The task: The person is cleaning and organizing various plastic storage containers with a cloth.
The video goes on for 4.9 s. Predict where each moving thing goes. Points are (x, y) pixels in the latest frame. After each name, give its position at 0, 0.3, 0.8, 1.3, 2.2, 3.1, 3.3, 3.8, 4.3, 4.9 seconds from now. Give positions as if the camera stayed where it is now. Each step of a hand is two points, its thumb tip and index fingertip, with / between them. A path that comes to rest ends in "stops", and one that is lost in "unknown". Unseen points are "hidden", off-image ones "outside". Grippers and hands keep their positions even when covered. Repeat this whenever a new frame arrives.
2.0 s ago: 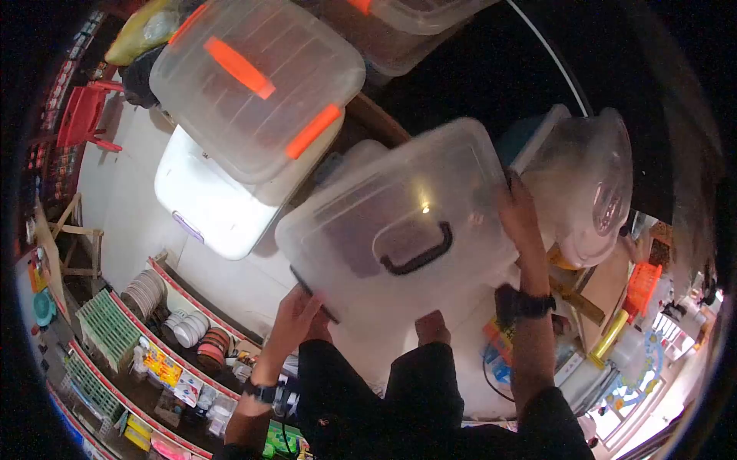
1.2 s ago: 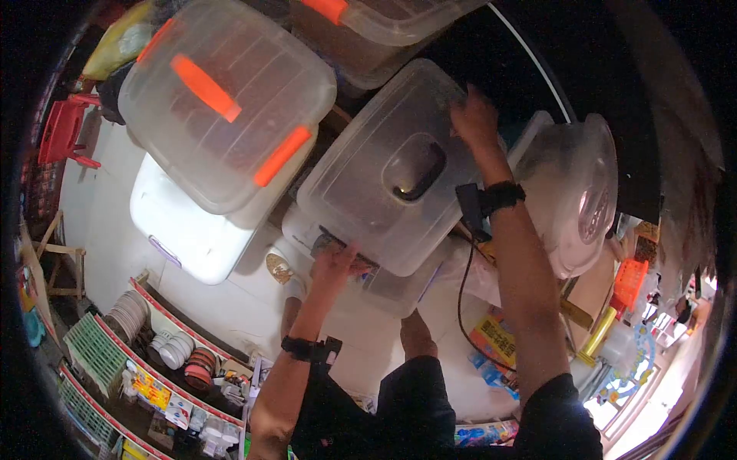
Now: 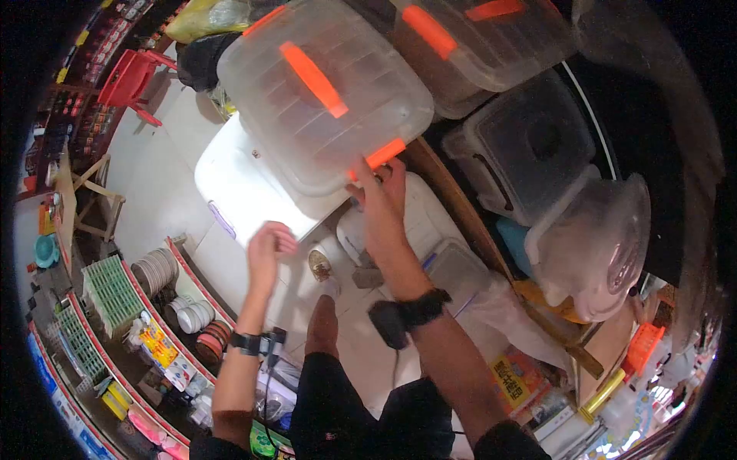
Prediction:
clear storage box with orange handle: (325, 94) (335, 108) (392, 241) (517, 245) (580, 144) (565, 162) stops
small clear box with blue latches: (455, 276) (455, 276) (455, 276) (455, 276) (455, 276) (449, 284) (453, 286) (440, 301) (699, 258) (673, 172)
left hand: (274, 229)/(287, 229) (198, 125)/(218, 119) (268, 223)/(286, 244) (421, 335)/(431, 324) (567, 216)/(562, 207) (422, 287)/(411, 273) (425, 291)/(414, 279) (378, 335)/(376, 317) (597, 233)/(545, 229) (629, 176)/(616, 84)
right hand: (360, 160)/(369, 153) (381, 172)/(382, 161) (491, 246)/(493, 253) (620, 182)/(621, 179) (572, 189)/(589, 161) (459, 306)/(456, 309) (459, 308)/(457, 307) (472, 337)/(483, 317) (659, 333)/(642, 298) (661, 215)/(655, 194)

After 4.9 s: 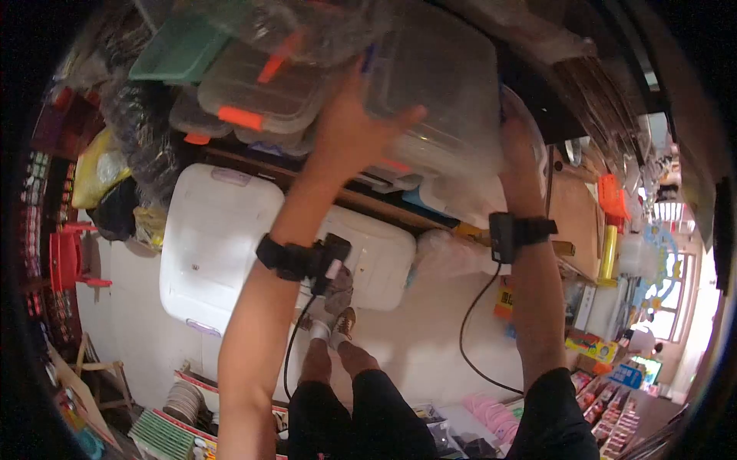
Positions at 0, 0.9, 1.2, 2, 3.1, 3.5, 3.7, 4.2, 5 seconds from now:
small clear box with blue latches: (435, 86) (430, 82) (419, 86) stops
clear storage box with orange handle: (267, 83) (267, 83) (267, 83) (250, 135) (391, 306) (394, 285) (398, 284) (392, 282) (392, 282)
gray cleaning cloth: (336, 294) (336, 294) (336, 294) (336, 294) (336, 294) (341, 282) (337, 286) (308, 283) (211, 272)
left hand: (416, 115)/(368, 57) (376, 77)/(346, 62) (240, 225)/(244, 220) (157, 177)/(178, 172) (367, 291)/(358, 281) (342, 271)/(331, 256) (333, 290)/(327, 284) (326, 316)/(317, 317) (214, 282)/(220, 272)
right hand: (505, 101)/(491, 89) (503, 87)/(484, 81) (375, 206)/(378, 201) (251, 207)/(250, 202) (403, 356)/(399, 352) (400, 329)/(393, 323) (400, 330)/(391, 327) (351, 304)/(339, 308) (223, 283)/(243, 266)

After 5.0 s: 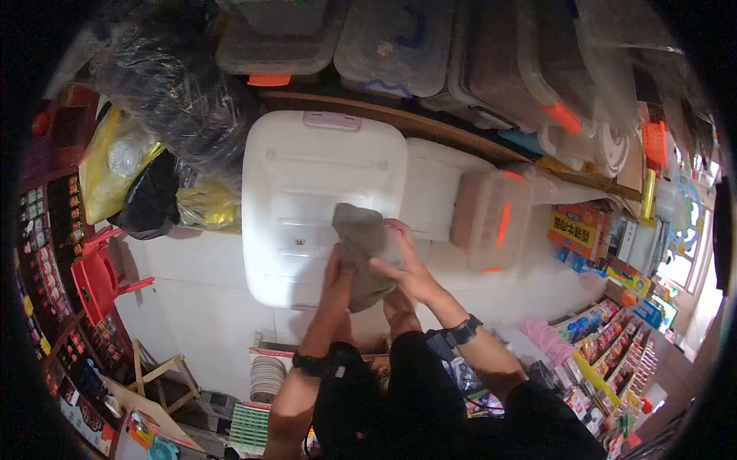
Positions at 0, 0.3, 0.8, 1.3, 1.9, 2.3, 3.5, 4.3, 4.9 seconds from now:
gray cleaning cloth: (363, 253) (428, 235) (445, 201) (445, 201) (445, 201) (445, 201) (444, 291) outside (374, 298)
clear storage box with blue handle: (395, 46) (395, 46) (395, 46) (399, 26) (338, 197) (321, 231) (300, 230) (300, 230) (292, 208)
left hand: (351, 260)/(345, 243) (396, 236)/(394, 218) (355, 223)/(355, 215) (350, 218)/(353, 214) (249, 251)/(262, 236) (243, 307)/(259, 295) (410, 345)/(396, 327) (330, 417)/(304, 411) (400, 297)/(410, 262)
right hand: (376, 261)/(385, 232) (443, 233)/(450, 219) (406, 76)/(391, 85) (423, 38)/(416, 47) (419, 256)/(413, 240) (432, 234)/(423, 240) (468, 273)/(469, 255) (405, 387)/(415, 364) (429, 251)/(409, 261)

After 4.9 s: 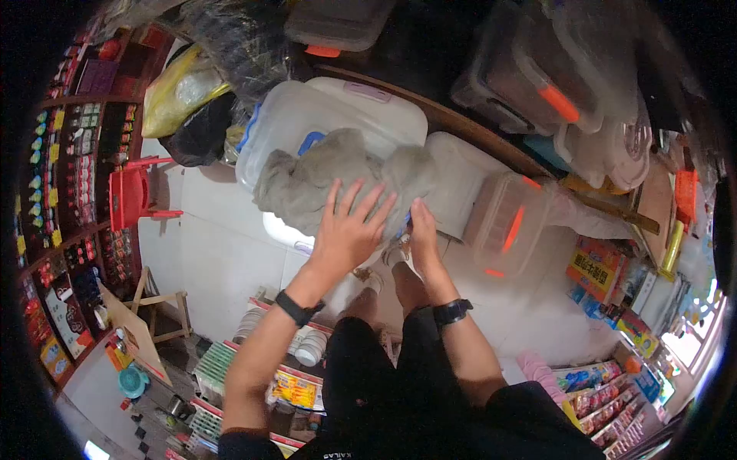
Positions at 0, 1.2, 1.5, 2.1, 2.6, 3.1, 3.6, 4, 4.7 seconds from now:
gray cleaning cloth: (340, 178) (317, 138) (285, 107) (345, 166) (349, 185) (295, 175) (267, 154) (286, 124) (296, 188)
clear storage box with blue handle: (317, 149) (339, 161) (339, 165) (330, 150) (330, 158) (331, 169) (333, 165) (335, 164) (312, 180)
left hand: (381, 231)/(394, 195) (343, 156)/(359, 125) (281, 121)/(289, 89) (393, 187)/(412, 164) (352, 244)/(370, 232) (289, 220)/(307, 212) (253, 178)/(268, 170) (298, 139)/(310, 107) (315, 228)/(320, 203)
right hand: (418, 201)/(401, 210) (425, 188)/(403, 210) (425, 190)/(402, 209) (423, 192)/(402, 211) (428, 195)/(410, 204) (429, 197)/(401, 208) (434, 190)/(403, 202) (432, 191)/(403, 200) (416, 173)/(401, 199)

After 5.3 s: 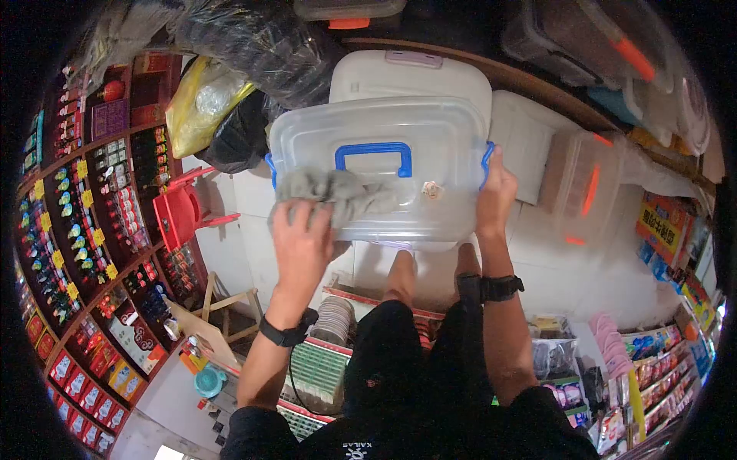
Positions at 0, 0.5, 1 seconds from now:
gray cleaning cloth: (328, 198) (217, 225) (274, 134)
clear storage box with blue handle: (378, 170) (378, 170) (374, 153)
left hand: (325, 229)/(329, 207) (207, 227)/(183, 204) (313, 171)/(300, 129)

